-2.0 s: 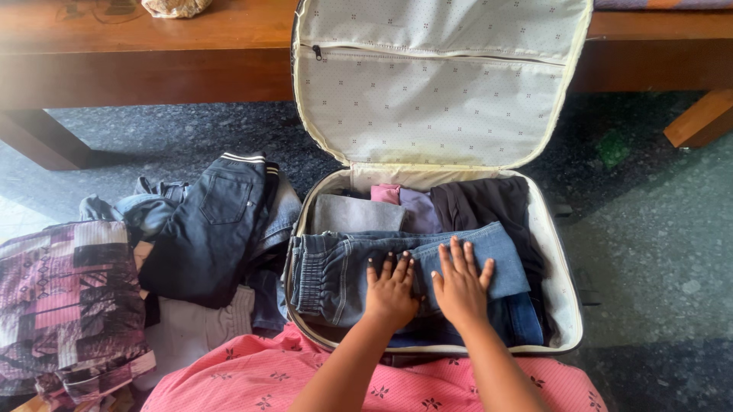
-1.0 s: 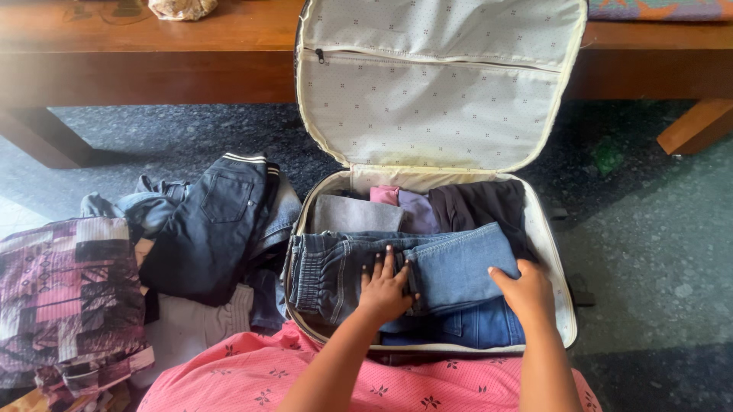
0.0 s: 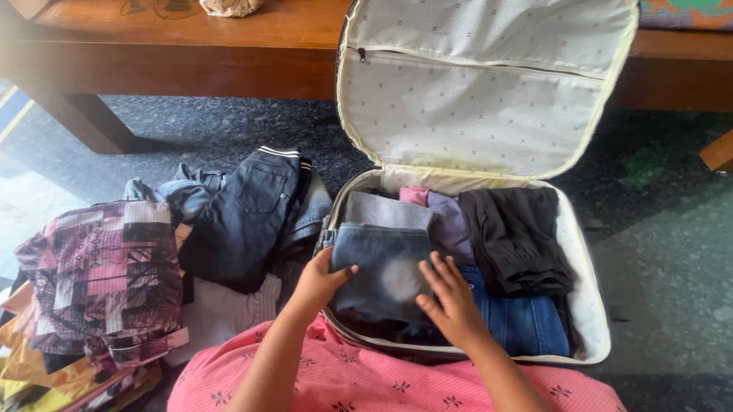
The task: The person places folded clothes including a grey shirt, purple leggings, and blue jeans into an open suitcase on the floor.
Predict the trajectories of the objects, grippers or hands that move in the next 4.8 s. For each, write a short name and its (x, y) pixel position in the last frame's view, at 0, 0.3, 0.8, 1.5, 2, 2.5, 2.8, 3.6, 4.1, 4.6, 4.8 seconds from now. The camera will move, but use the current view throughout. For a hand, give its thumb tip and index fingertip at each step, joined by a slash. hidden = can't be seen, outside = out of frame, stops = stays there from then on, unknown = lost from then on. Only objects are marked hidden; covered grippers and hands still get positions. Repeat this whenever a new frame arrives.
blue jeans with elastic waistband: (381, 272) (375, 276) (374, 271) (372, 272) (376, 280) (376, 281) (388, 280) (454, 283) (481, 294) (444, 302) (422, 300)
left hand: (357, 267)/(350, 252) (337, 274)/(318, 240) (369, 289)/(357, 251) (369, 295)/(355, 249) (371, 296)/(353, 246) (376, 293)/(352, 244) (383, 292)/(359, 242) (364, 311)/(354, 271) (365, 311)/(353, 268) (376, 327)/(374, 263) (390, 339)/(375, 255)
right hand: (419, 299)/(423, 265) (394, 321)/(393, 282) (387, 321)/(387, 280) (386, 309)/(386, 274) (414, 287)/(421, 273) (412, 291)/(412, 270) (423, 288)/(422, 260) (493, 293)/(493, 260) (509, 302)/(518, 263) (457, 308)/(448, 262) (440, 300)/(428, 260)

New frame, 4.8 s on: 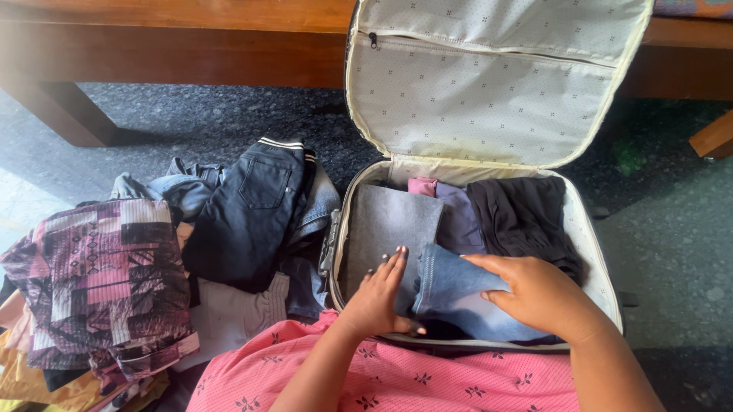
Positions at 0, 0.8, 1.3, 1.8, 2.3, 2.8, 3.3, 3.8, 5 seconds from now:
blue jeans with elastic waistband: (472, 298) (434, 204) (410, 257) (419, 271) (445, 257) (468, 240) (475, 246) stops
left hand: (420, 334)/(400, 249) (371, 250)/(388, 248) (385, 257)/(367, 254) (384, 266)/(383, 265) (412, 262)/(403, 240) (442, 245)/(428, 233) (435, 230)/(422, 211) (422, 224)/(406, 197) (414, 233)/(399, 202)
right hand: (481, 295)/(465, 254) (457, 249)/(437, 233) (421, 286)/(431, 256) (446, 276)/(441, 281) (468, 276)/(466, 260) (484, 253)/(511, 222) (481, 238)/(504, 210) (433, 223)/(450, 196) (439, 236)/(459, 212)

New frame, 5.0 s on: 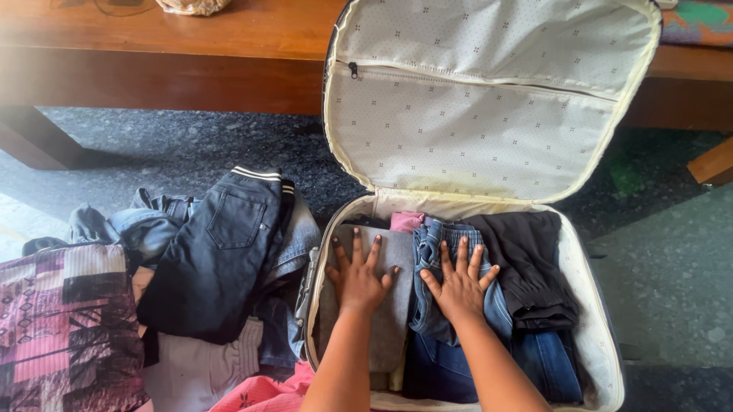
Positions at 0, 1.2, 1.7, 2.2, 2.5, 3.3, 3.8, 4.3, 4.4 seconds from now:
left hand: (395, 272)/(379, 237) (370, 337)/(357, 301) (270, 294)/(236, 253) (190, 304)/(118, 277) (212, 317)/(172, 277) (201, 328)/(203, 283) (207, 325)/(200, 282) (233, 321)/(207, 287) (229, 311)/(207, 286)
right hand: (423, 273)/(445, 244) (406, 328)/(436, 303) (363, 352)/(391, 310) (360, 362)/(384, 318) (359, 365)/(382, 319) (358, 369)/(380, 321) stops

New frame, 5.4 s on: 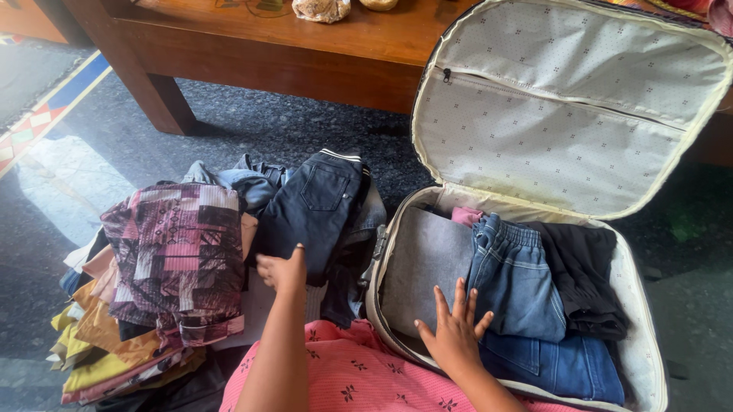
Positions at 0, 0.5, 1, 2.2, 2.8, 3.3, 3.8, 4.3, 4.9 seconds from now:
navy pants with striped waistband: (310, 214) (308, 215) (328, 202) (409, 285) (477, 275) (492, 297) (489, 300) (484, 302) (489, 279)
left hand: (300, 246)/(256, 257) (293, 248)/(286, 257) (332, 203)/(312, 179) (338, 256)/(340, 264) (381, 268)/(377, 251) (416, 298)/(413, 271) (419, 283)/(402, 250) (424, 290)/(391, 254) (426, 301)/(405, 268)
right hand: (417, 324)/(438, 288) (418, 326)/(438, 288) (418, 325)/(435, 287) (450, 327)/(462, 293) (547, 309)/(563, 267) (561, 315)/(569, 287) (549, 323)/(568, 286) (546, 325)/(567, 287) (545, 285)/(552, 239)

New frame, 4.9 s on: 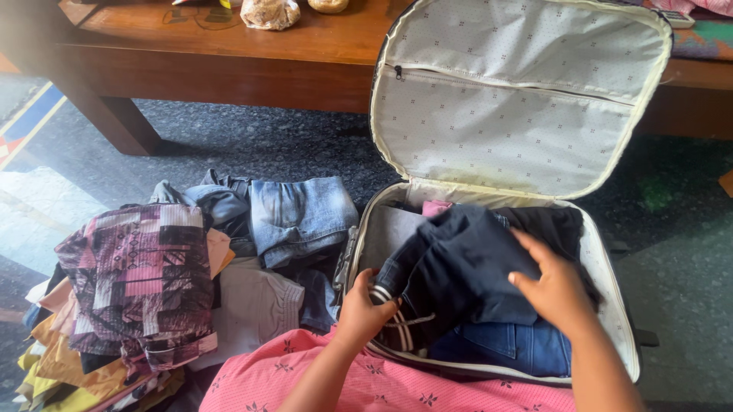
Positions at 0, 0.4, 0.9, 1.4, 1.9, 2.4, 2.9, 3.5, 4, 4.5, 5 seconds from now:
navy pants with striped waistband: (456, 275) (425, 251) (412, 261) (408, 264) (407, 255) (408, 252) (408, 265) stops
left hand: (396, 302)/(375, 270) (384, 310)/(370, 288) (390, 307)/(355, 278) (392, 314)/(354, 272) (377, 323)/(387, 279) (381, 307)/(378, 302) (387, 323)/(386, 266) (388, 325)/(388, 274) (388, 323)/(390, 272) (388, 321)/(388, 276) (386, 322)/(387, 279)
right hand: (511, 277)/(514, 229) (480, 196)/(479, 156) (430, 259)/(442, 221) (430, 265)/(435, 232) (409, 339)/(399, 288) (396, 342)/(387, 288) (404, 230)/(410, 200) (380, 241)/(395, 208) (378, 239)/(398, 202) (382, 265)/(402, 229) (389, 289)/(400, 261)

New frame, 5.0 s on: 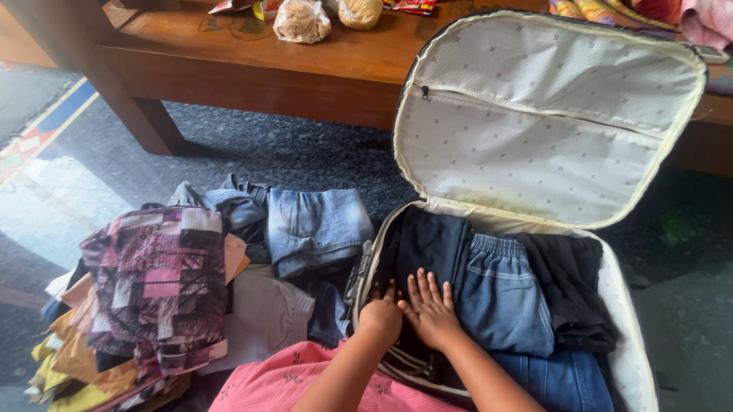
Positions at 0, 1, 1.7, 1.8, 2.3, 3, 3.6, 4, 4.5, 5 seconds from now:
faded light blue jeans: (318, 229) (318, 229) (318, 229) (318, 229) (318, 229) (316, 222) (314, 219) (315, 218) (314, 225) (306, 205)
left hand: (396, 337)/(399, 293) (397, 329)/(396, 317) (296, 262)/(272, 249) (301, 261)/(274, 245) (301, 258)/(271, 245) (297, 250)/(274, 243) (310, 248)/(273, 234) (312, 243)/(296, 233) (301, 240)/(290, 242) (295, 226)/(285, 213)
right hand: (402, 304)/(413, 276) (406, 321)/(413, 291) (401, 333)/(413, 297) stops

